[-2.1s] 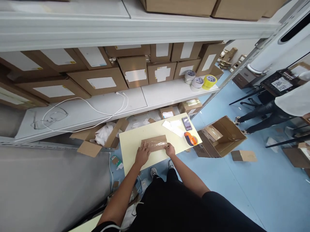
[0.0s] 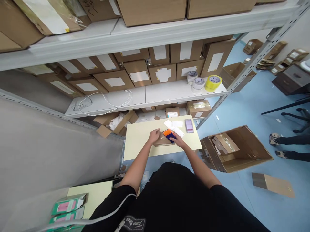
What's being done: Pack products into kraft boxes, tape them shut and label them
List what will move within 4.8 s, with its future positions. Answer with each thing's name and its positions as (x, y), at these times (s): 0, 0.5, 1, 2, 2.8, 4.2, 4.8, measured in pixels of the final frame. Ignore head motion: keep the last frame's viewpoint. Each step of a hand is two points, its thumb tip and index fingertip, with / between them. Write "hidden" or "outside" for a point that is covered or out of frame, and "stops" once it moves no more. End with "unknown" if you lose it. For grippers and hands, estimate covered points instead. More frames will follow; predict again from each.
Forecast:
orange and blue tape dispenser: (170, 135) (167, 135) (167, 135) (161, 136) (177, 135) (153, 135) (186, 139)
left hand: (161, 132)/(161, 130) (162, 129)/(163, 131) (147, 131)/(149, 133) (154, 138)/(151, 136) (158, 145)/(155, 134) unknown
right hand: (170, 138)/(169, 134) (168, 137)/(168, 134) (168, 138)/(168, 135) (159, 136)/(166, 135) (173, 134)/(181, 133) (151, 133)/(157, 134) (185, 137)/(190, 140)

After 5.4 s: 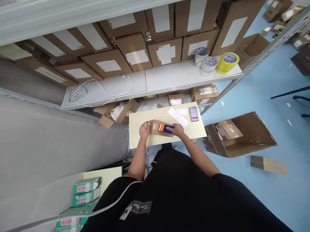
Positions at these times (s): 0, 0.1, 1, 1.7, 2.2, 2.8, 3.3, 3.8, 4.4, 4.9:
small kraft box: (159, 128) (159, 129) (165, 128) (154, 125) (166, 124) (167, 124) (166, 124) (164, 125) (160, 117) (159, 120)
orange and blue tape dispenser: (166, 129) (163, 129) (185, 129) (155, 124) (183, 125) (186, 126) (194, 128) stops
left hand: (150, 123)/(147, 122) (151, 123)/(148, 122) (155, 123)/(155, 122) (149, 121)/(149, 120) (161, 119)/(161, 119) stops
right hand: (167, 127)/(172, 129) (163, 127)/(168, 129) (185, 127)/(190, 130) (154, 123)/(161, 121) (183, 124)/(189, 125) (186, 128)/(190, 128) (190, 131)/(191, 129) (169, 126)/(173, 118) (171, 126)/(172, 119) (177, 119)/(180, 115)

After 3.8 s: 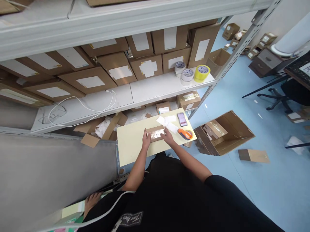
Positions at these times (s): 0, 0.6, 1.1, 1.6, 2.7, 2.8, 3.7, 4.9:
small kraft box: (155, 134) (151, 127) (150, 130) stops
white adhesive label: (172, 128) (172, 128) (172, 128) (169, 128) (167, 123) (168, 123) (162, 128) (157, 135)
white adhesive label: (162, 121) (162, 121) (162, 121) (162, 121) (178, 125) (179, 125) (162, 121) (162, 122)
right hand: (161, 135)/(164, 126) (163, 135)/(163, 128) (168, 126)/(170, 122) (170, 128)/(171, 126) (175, 120)/(178, 122) (176, 120)/(179, 122) (165, 123)/(164, 118) (157, 134)/(158, 135)

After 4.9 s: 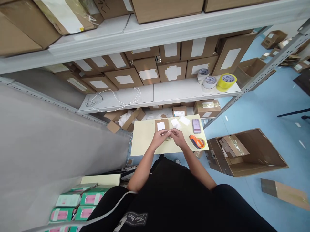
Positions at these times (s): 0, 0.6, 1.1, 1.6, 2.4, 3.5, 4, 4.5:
white adhesive label: (168, 133) (161, 127) (146, 125) (136, 118) (163, 135) (164, 138) (159, 136) hidden
white label backing paper: hidden hidden (109, 129) (92, 142) hidden hidden hidden hidden
left hand: (170, 132)/(170, 132) (150, 128)/(154, 131) (102, 132)/(108, 137) (90, 141)/(96, 143) (147, 134)/(146, 131) (159, 132)/(158, 131) (153, 136)/(152, 132) (149, 138)/(148, 133)
right hand: (168, 132)/(169, 134) (151, 127)/(154, 129) (136, 123)/(140, 122) (119, 120)/(122, 117) (149, 129)/(151, 130) (164, 131)/(168, 128) (160, 134)/(161, 134) (152, 137)/(153, 134)

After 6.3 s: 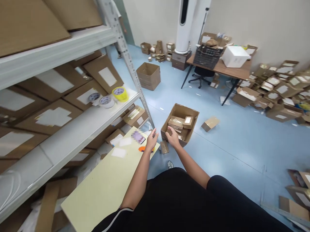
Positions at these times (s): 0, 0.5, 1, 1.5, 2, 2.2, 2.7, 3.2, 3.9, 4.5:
orange and blue tape dispenser: (144, 149) (144, 149) (147, 153) (118, 164) (84, 183) (82, 176) (89, 160) (95, 141) (85, 127) (89, 127)
left hand: (158, 132)/(156, 128) (124, 158)/(122, 153) (122, 181)/(122, 177) (88, 183)/(91, 175) (47, 208)/(59, 201) (40, 199)/(54, 192) (57, 174)/(63, 171) (43, 175)/outside (40, 226)/(17, 231) outside
right hand: (166, 132)/(167, 126) (140, 145)/(138, 140) (145, 156)/(147, 154) (118, 171)/(120, 163) (82, 196)/(84, 183) (80, 187)/(83, 177) (87, 167)/(90, 160) (94, 145)/(99, 139) (84, 135)/(79, 130) outside

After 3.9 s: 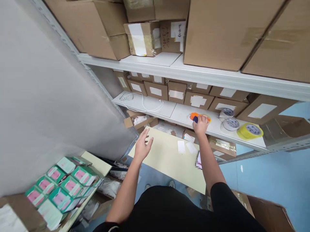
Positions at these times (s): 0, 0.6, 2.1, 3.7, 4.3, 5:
green and pink product box: (84, 176) (84, 176) (84, 175) (133, 149) (158, 143) (156, 144)
left hand: (152, 138)/(150, 129) (101, 169)/(99, 161) (92, 181)/(86, 178) unknown
right hand: (194, 121)/(196, 116) (121, 157)/(123, 149) (89, 177)/(90, 174) (135, 153)/(138, 146) (158, 147)/(160, 144) (157, 144)/(161, 143)

